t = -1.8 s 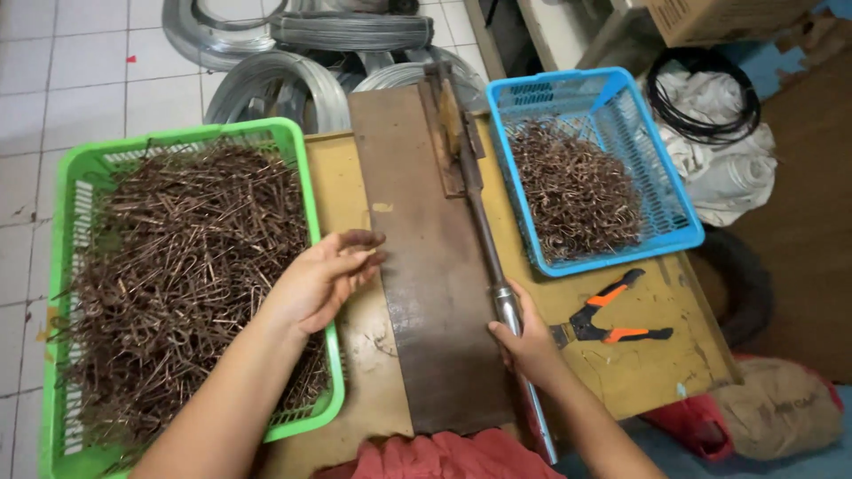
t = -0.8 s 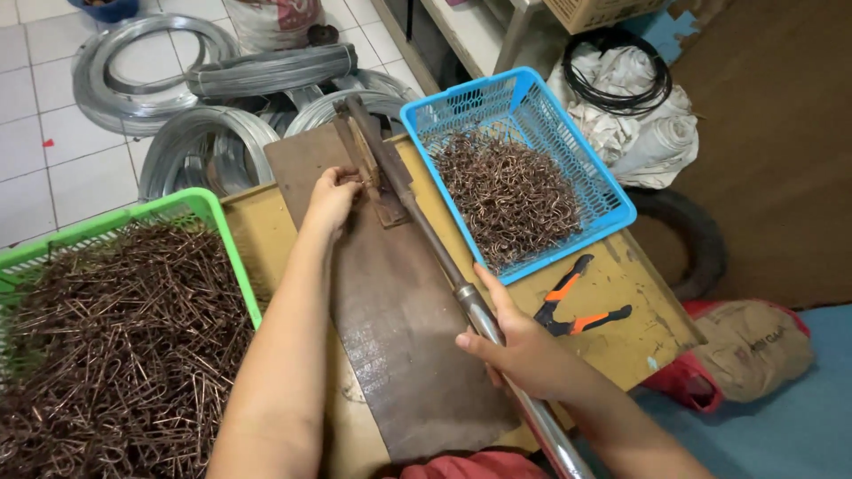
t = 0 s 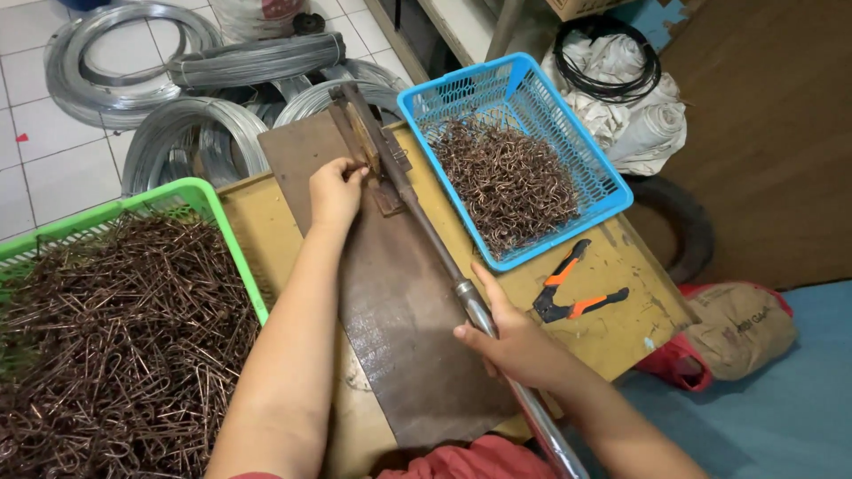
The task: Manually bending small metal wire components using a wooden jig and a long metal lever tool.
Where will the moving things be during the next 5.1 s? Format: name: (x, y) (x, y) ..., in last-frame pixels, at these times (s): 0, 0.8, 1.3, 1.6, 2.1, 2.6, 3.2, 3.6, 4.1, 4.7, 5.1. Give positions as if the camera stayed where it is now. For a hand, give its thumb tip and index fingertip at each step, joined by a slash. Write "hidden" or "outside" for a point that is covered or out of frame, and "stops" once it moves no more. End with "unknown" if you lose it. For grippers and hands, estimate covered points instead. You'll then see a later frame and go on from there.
long metal lever: (465, 289) (454, 294) (452, 296) (454, 298) (450, 297) (452, 303) (457, 302) (460, 297) (469, 267) (454, 304) (452, 304)
small copper wire piece: (371, 172) (368, 177) (368, 177) (368, 177) (368, 177) (368, 177) (358, 176) (364, 173) (390, 212) (390, 204) (412, 217)
left hand: (361, 173)/(362, 170) (470, 230)/(483, 195) (485, 253)/(504, 198) (485, 254)/(505, 206) (483, 254)/(502, 203) (483, 246)/(493, 205) (357, 185)/(347, 175) (360, 175)/(360, 173) (384, 217)/(382, 216) (393, 186)/(381, 199) (413, 224)/(417, 197)
right hand: (459, 329)/(475, 259) (459, 339)/(497, 256) (465, 336)/(460, 269) (457, 332)/(448, 274) (451, 322)/(449, 269) (451, 330)/(445, 277) (448, 334)/(479, 270) (452, 324)/(460, 327) (471, 306)/(474, 302) (448, 331)/(464, 295) (448, 336)/(464, 286)

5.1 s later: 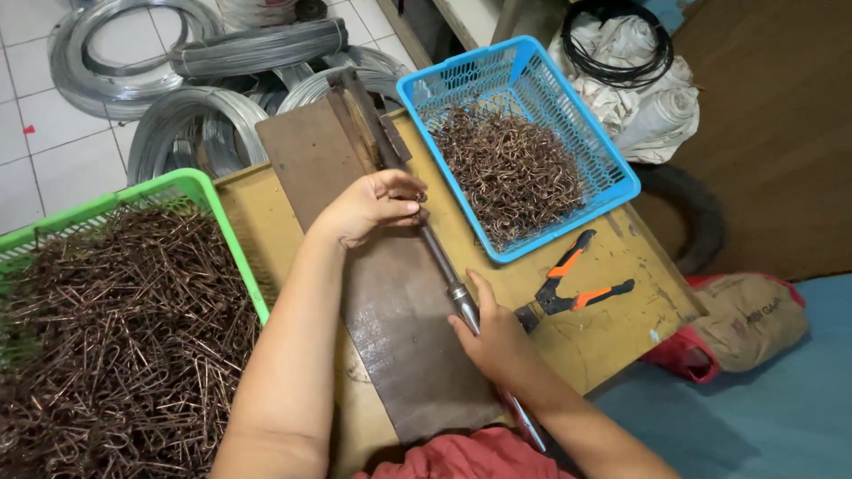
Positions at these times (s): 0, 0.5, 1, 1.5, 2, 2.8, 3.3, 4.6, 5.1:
long metal lever: (457, 290) (456, 291) (456, 291) (456, 293) (456, 292) (450, 292) (452, 294) (455, 296) (462, 250)
small copper wire piece: (417, 201) (413, 193) (402, 180) (452, 195) hidden hidden hidden hidden hidden
left hand: (417, 209)/(423, 181) (415, 205)/(414, 186) (415, 189)/(410, 176) (455, 205)/(451, 200) (461, 227)/(454, 167) (178, 291)/(181, 262) (196, 290)/(200, 271) (204, 285)/(211, 270) (324, 205)/(325, 195)
right hand: (452, 321)/(468, 272) (449, 324)/(468, 273) (446, 323)/(456, 281) (454, 323)/(462, 283) (457, 323)/(463, 284) (446, 323)/(452, 283) (440, 322)/(457, 284) (459, 319)/(460, 284) (478, 269)/(468, 283)

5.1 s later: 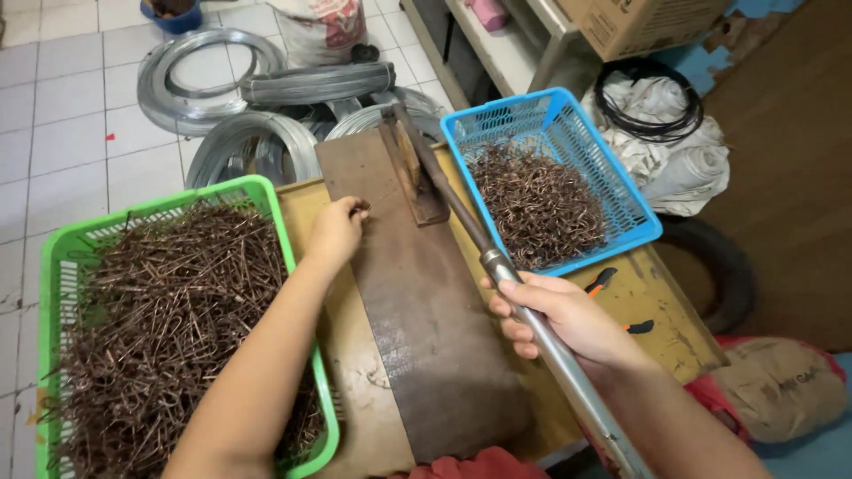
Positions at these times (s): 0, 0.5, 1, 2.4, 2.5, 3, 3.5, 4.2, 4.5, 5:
long metal lever: (493, 259) (499, 266) (501, 283) (493, 293) (490, 294) (480, 293) (470, 301) (478, 299) (477, 296) (484, 283)
small copper wire piece: (362, 210) (401, 190) (405, 182) (413, 178) (413, 178) (413, 178) (413, 178) (413, 178) (403, 179) (404, 175)
left hand: (364, 217)/(365, 209) (394, 187)/(400, 189) (392, 180)/(394, 186) (415, 158)/(373, 148) (472, 224)/(476, 221) (497, 262)/(512, 247) (486, 260)/(512, 250) (439, 206)/(423, 189) (398, 179)/(396, 167) (400, 179)/(392, 179)
right hand: (507, 277)/(496, 290) (510, 296)/(490, 286) (510, 310)/(491, 302) (491, 327)/(528, 264) (491, 328)/(509, 260) (468, 314)/(470, 280) (464, 315)/(472, 260) (472, 313)/(483, 256) (467, 314)/(488, 256) (474, 303)/(498, 241)

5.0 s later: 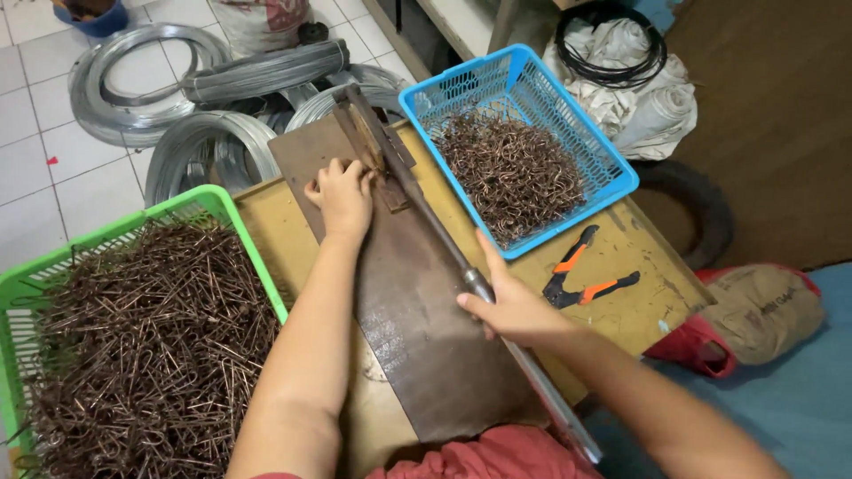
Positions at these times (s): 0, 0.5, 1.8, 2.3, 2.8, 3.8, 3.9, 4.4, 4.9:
long metal lever: (473, 278) (472, 254) (466, 293) (466, 294) (466, 294) (466, 294) (466, 294) (461, 297) (451, 298)
small copper wire piece: (375, 172) (393, 197) (423, 230) (422, 231) (424, 229) (429, 231) (431, 241) hidden hidden
left hand: (372, 176)/(364, 178) (382, 199)/(380, 198) (428, 249)/(436, 199) (422, 248)/(430, 222) (421, 244)/(426, 216) (427, 230)/(433, 228) (433, 248)/(433, 240) (494, 175)/(482, 156) (352, 313)/(332, 283)
right hand: (465, 300)/(482, 231) (466, 290)/(473, 207) (463, 319)/(468, 264) (463, 320)/(464, 261) (462, 320)/(454, 269) (465, 319)/(457, 269) (462, 319)/(456, 268) (461, 320)/(452, 273) (440, 319)/(440, 264)

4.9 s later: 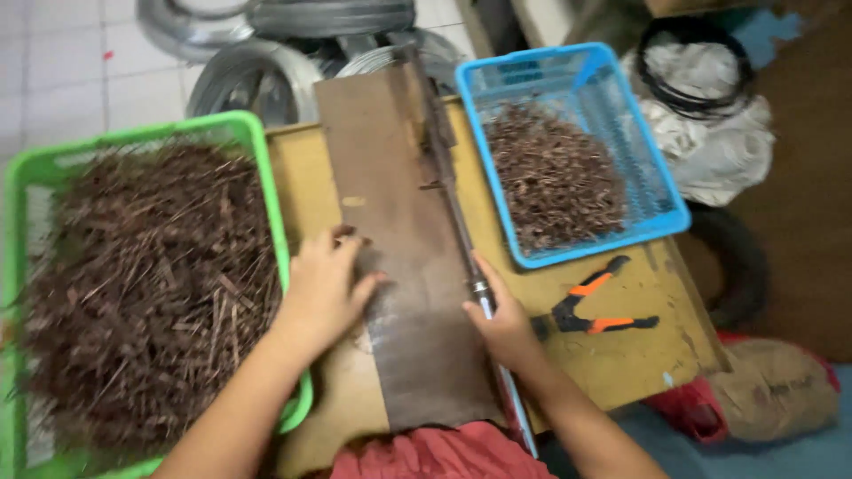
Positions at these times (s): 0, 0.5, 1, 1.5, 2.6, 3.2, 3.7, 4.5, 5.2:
long metal lever: (478, 286) (478, 294) (475, 291) (477, 292) (500, 253) (512, 242) (508, 242) (495, 269) (492, 274)
small copper wire piece: hidden hidden hidden (195, 238) (395, 168) (403, 147) (406, 136) (421, 136) (423, 137)
left hand: (379, 277)/(366, 243) (266, 263)/(236, 220) (261, 258)/(259, 243) (228, 231)/(231, 220) (383, 163)/(388, 161) (394, 165)/(404, 157) (390, 149)/(398, 141) (422, 144)/(418, 138) (424, 131)/(405, 101)
right hand: (463, 304)/(474, 251) (464, 313)/(476, 260) (464, 316)/(473, 257) (466, 311)/(477, 259) (486, 280)/(496, 213) (498, 273)/(503, 201) (491, 271)/(500, 198) (485, 299)/(498, 232) (477, 301)/(505, 235)

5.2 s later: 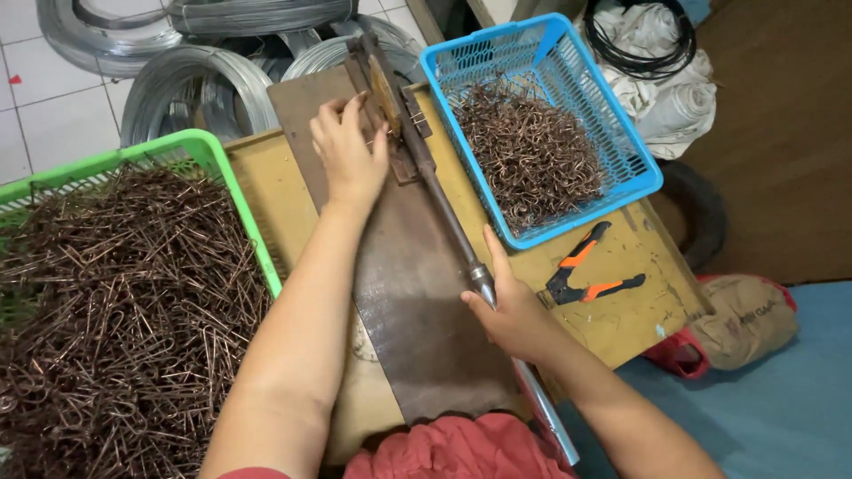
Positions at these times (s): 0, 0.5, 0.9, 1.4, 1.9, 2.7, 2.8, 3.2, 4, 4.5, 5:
long metal lever: (479, 274) (479, 273) (472, 274) (473, 278) (472, 279) (470, 278) (474, 279) (495, 247) (475, 278) (470, 280) (466, 280)
small copper wire piece: (389, 134) (389, 134) (389, 134) (389, 134) (389, 134) (381, 144) (384, 146) (387, 155) (407, 173) (518, 158) hidden
left hand: (387, 129)/(362, 100) (507, 243)/(516, 222) (502, 246)/(526, 215) (496, 249)/(521, 213) (500, 254)/(521, 216) (374, 145)/(373, 138) (375, 146)/(376, 147) (379, 158)/(379, 157) (404, 154)/(402, 169) (514, 172)/(510, 129) (463, 241)/(462, 219)
right hand: (469, 304)/(487, 231) (461, 311)/(468, 237) (467, 294)/(468, 231) (471, 291)/(472, 230) (467, 296)/(468, 264) (455, 290)/(464, 290) (459, 292)/(469, 293) (485, 264)/(491, 274) (458, 292)/(464, 288) (454, 296)/(467, 296) (450, 299)/(460, 294)

